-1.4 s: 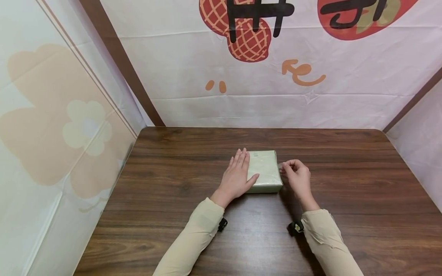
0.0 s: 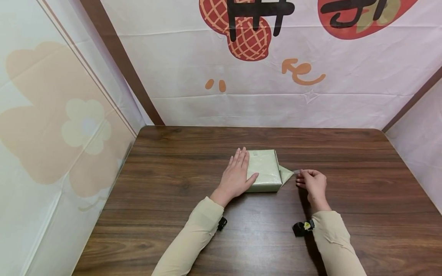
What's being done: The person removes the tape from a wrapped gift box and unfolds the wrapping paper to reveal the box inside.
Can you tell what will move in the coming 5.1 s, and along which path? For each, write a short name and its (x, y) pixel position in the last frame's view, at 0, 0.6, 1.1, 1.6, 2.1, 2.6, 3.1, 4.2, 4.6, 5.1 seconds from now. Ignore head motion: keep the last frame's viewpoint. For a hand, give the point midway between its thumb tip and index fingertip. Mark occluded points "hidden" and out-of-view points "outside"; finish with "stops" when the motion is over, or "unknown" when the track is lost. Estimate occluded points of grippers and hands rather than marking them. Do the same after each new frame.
green wrapping paper with cream underside: (262, 170) (261, 170) (256, 170) (256, 170) (256, 170) (256, 170) (256, 170) (253, 170) stops
right hand: (291, 170) (294, 171) (277, 161) (249, 160) stops

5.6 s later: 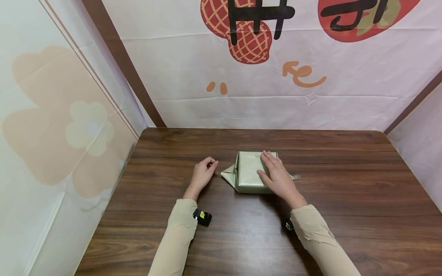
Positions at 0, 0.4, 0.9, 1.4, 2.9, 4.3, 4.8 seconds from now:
green wrapping paper with cream underside: (253, 172) (253, 172) (259, 172) (261, 174) (259, 202) stops
left hand: (208, 163) (221, 159) (239, 163) (244, 165) (234, 243) (231, 205) (231, 197)
right hand: (251, 162) (254, 161) (260, 164) (263, 168) (272, 246) (268, 206) (270, 194)

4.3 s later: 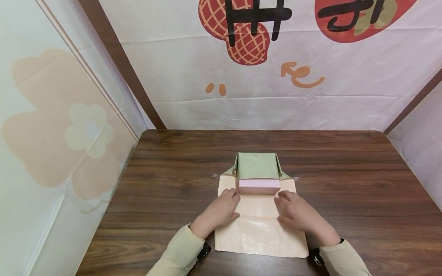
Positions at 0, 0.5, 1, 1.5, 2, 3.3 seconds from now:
left hand: (230, 206) (230, 198) (229, 191) (228, 173) (227, 162) (227, 155)
right hand: (268, 207) (269, 194) (270, 188) (270, 175) (273, 181) (264, 157)

